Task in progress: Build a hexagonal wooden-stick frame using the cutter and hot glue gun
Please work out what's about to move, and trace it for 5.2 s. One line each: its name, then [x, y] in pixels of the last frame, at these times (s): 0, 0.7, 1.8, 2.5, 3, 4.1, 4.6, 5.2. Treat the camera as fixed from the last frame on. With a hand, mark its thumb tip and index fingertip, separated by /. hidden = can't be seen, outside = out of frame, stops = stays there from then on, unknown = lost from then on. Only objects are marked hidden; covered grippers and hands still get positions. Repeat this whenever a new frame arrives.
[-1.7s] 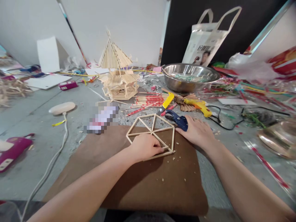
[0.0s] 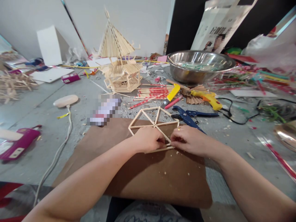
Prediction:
blue pipe cutter: [187, 116] [187, 116] [189, 116] [189, 112] [194, 109] [194, 109] [200, 101] [211, 88]
hexagonal wooden-stick frame: [155, 125] [155, 125] [155, 125] [155, 126] [148, 120] [145, 112] stops
short wooden stick: [167, 145] [168, 146] [168, 138] [162, 122] [155, 114] [151, 108] [153, 111] [158, 112]
left hand: [164, 145]/[163, 145] [164, 146]/[163, 147] [164, 139]/[162, 142] [159, 126]/[158, 128] [153, 119]/[152, 121] [148, 113]/[149, 114] [150, 116]/[150, 117] [156, 115]/[158, 117]
right hand: [173, 142]/[173, 144] [174, 143]/[174, 145] [186, 119]/[188, 112] [190, 120]/[197, 106] [182, 124]/[182, 123] [176, 134]/[173, 120] [201, 110]/[198, 108] [209, 100]/[213, 95]

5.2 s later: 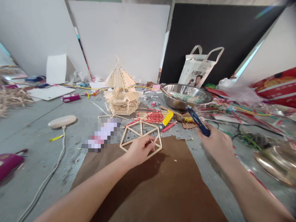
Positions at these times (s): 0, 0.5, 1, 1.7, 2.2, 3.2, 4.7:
blue pipe cutter: [198, 121] [196, 130] [203, 134] [173, 149] [170, 150] [169, 150] [171, 145]
short wooden stick: [156, 139] [158, 142] [161, 147] [158, 147] [156, 147] [155, 148] [160, 145]
left hand: [155, 143]/[156, 144] [155, 143]/[157, 145] [159, 147]/[159, 153] [158, 147]/[160, 148] [159, 150]/[162, 151] [160, 150]/[161, 154] [159, 146]/[161, 149]
right hand: [198, 130]/[201, 125] [184, 143]/[178, 131] unknown

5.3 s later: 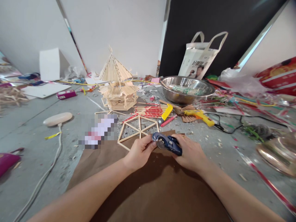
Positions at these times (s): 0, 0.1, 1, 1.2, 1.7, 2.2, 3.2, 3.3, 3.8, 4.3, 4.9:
left hand: [157, 143]/[160, 145] [158, 143]/[160, 145] [158, 144]/[161, 147] [158, 144]/[161, 147] [158, 144]/[161, 148] [158, 144]/[161, 149] [158, 144]/[160, 150] [158, 144]/[159, 150] [158, 145]/[160, 150] [158, 146]/[159, 153] [158, 145]/[157, 153]
right hand: [175, 151]/[170, 138] [175, 151]/[170, 139] [175, 153]/[170, 140] [175, 152]/[170, 139] [175, 152]/[170, 139] [176, 153]/[172, 145] [174, 152]/[169, 141] [174, 152]/[169, 140] [176, 153]/[170, 142] [176, 154]/[171, 145] [176, 154]/[174, 148]

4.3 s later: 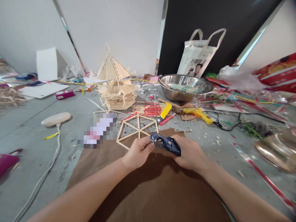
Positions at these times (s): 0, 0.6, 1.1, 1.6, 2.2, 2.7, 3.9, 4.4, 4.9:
blue pipe cutter: [166, 143] [166, 143] [167, 143] [174, 128] [178, 132] stops
short wooden stick: [153, 141] [153, 142] [153, 142] [157, 137] [151, 139] [152, 141] [153, 143] [153, 143] [153, 133]
left hand: [157, 144]/[158, 151] [157, 143]/[156, 151] [157, 143]/[156, 150] [157, 139]/[158, 142] [151, 141]/[150, 145] [152, 143]/[151, 145] [152, 144]/[150, 147] [151, 144]/[152, 145] [151, 137]/[151, 138]
right hand: [175, 152]/[170, 143] [175, 152]/[173, 146] [174, 151]/[173, 146] [176, 137]/[180, 132] [170, 139]/[165, 132] [164, 149]/[156, 142] [165, 150]/[156, 140] [165, 150]/[156, 141] [183, 138]/[187, 134]

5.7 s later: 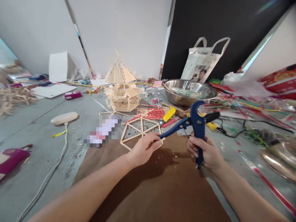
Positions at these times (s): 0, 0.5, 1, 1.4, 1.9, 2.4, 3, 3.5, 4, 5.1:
blue pipe cutter: [195, 124] [199, 130] [173, 142] [171, 144] [170, 145] [171, 145] [170, 146] [169, 145] [169, 143] [173, 139]
short wooden stick: [162, 140] [169, 151] [160, 140] [158, 141] [157, 141] [157, 141] [158, 141] [157, 141] [156, 138] hidden
left hand: [160, 142]/[161, 145] [167, 150]/[167, 154] [159, 141]/[160, 144] [160, 143]/[161, 145] [161, 143]/[163, 145] [161, 144]/[164, 145] [161, 144]/[163, 147] [161, 143]/[162, 147] [160, 141]/[161, 143] [101, 120]/[100, 121]
right hand: [189, 137]/[192, 140] [188, 146]/[177, 138] [177, 152]/[172, 137] [174, 153]/[171, 139] [176, 154]/[171, 141] [175, 155]/[171, 141] [175, 155]/[172, 142] [176, 155]/[173, 145] [177, 152]/[175, 145] [178, 145]/[178, 136]

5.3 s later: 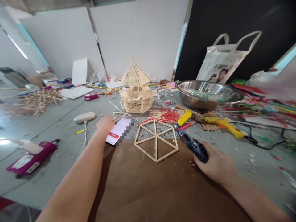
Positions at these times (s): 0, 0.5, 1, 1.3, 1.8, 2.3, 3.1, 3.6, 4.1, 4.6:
blue pipe cutter: [194, 147] [194, 147] [196, 147] [192, 147] [189, 150] [188, 151] [187, 151] [189, 147] [204, 133] [207, 135]
short wooden stick: hidden [121, 110] [169, 130] [175, 139] [177, 145] [175, 145] [174, 145] [177, 146] [173, 143] [180, 151]
left hand: [114, 121]/[113, 122] [121, 112]/[120, 113] [169, 138]/[170, 141] [174, 141]/[176, 143] [180, 148]/[180, 154] [180, 146]/[181, 151] [180, 147]/[181, 151] [180, 147]/[180, 150] [175, 147]/[172, 149] [179, 155]/[176, 158]
right hand: [197, 154]/[196, 144] [197, 154]/[195, 142] [198, 154]/[195, 139] [196, 157]/[192, 141] [192, 159]/[190, 143] [190, 159]/[188, 144] [191, 160]/[190, 146] [196, 158]/[193, 147] [203, 142]/[216, 131] [194, 148]/[193, 140]

